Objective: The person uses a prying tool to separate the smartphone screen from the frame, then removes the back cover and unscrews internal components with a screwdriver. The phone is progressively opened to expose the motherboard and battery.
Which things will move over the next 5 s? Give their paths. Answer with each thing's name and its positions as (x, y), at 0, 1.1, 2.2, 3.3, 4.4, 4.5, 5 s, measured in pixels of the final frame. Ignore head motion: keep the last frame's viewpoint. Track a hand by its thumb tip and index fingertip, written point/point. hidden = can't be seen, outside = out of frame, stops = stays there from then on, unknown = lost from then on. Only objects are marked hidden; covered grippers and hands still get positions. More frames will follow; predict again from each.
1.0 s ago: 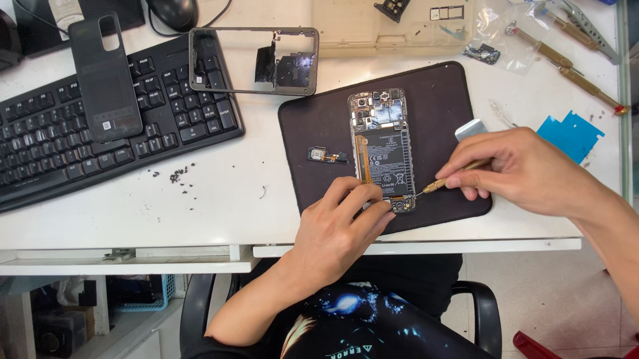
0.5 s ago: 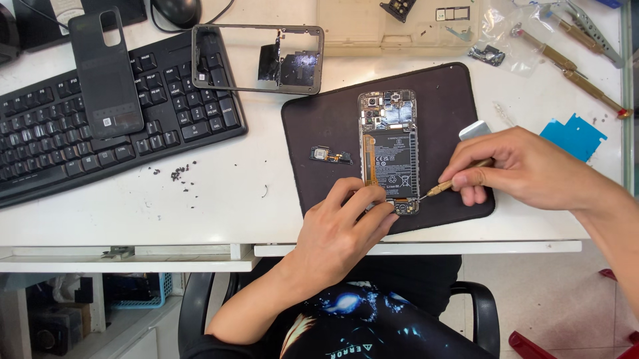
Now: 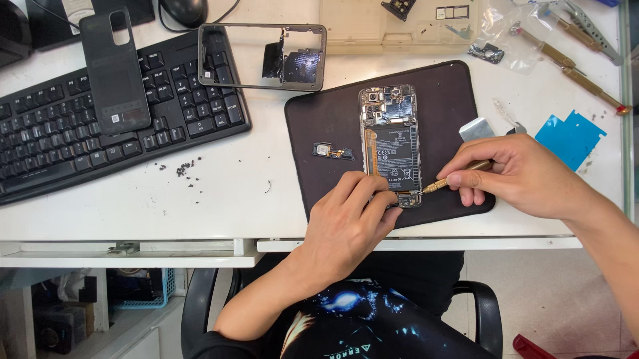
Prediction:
brass-handled prying tool: (455, 178) (460, 191) (477, 191) (553, 181) stops
small charging port circuit board: (408, 199) (408, 203) (343, 218) stops
clear plastic zip bag: (504, 35) (504, 35) (504, 35) (504, 35) (438, 96) (435, 91) (421, 110)
small black replacement circuit board: (486, 52) (486, 52) (486, 52) (486, 52) (394, 138) (389, 133) (345, 128)
left hand: (397, 213)/(392, 200) (397, 213)/(392, 197) (335, 226)/(332, 216) (439, 98)/(439, 73) (437, 92)/(440, 85) (433, 97)/(426, 95) (395, 105)/(389, 100)
right hand: (452, 178)/(441, 180) (445, 189)/(435, 178) (483, 191)/(476, 177) (543, 39)/(574, 19) (485, 35)/outside (463, 31)/outside (486, 92)/(484, 94)

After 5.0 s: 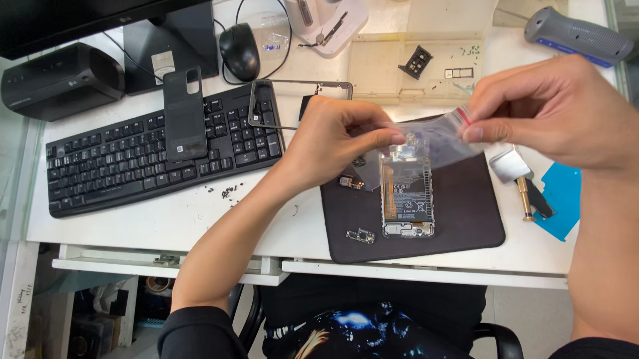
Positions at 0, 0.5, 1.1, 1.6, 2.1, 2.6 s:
clear plastic zip bag: (419, 145) (418, 114) (404, 139) (494, 86) (415, 100) (433, 93)
small black replacement circuit board: (360, 160) hidden hidden (365, 66) (351, 114) (401, 110)
left hand: (399, 141)/(395, 138) (421, 153)/(403, 153) (412, 175)/(393, 171) (363, 93)/(380, 85) (351, 78)/(355, 79) (362, 59)/(368, 47)
right hand: (470, 132)/(470, 134) (400, 166)/(433, 162) (430, 146)/(456, 148) (465, 96)/(467, 88) (418, 121)/(408, 97) (438, 108)/(431, 98)

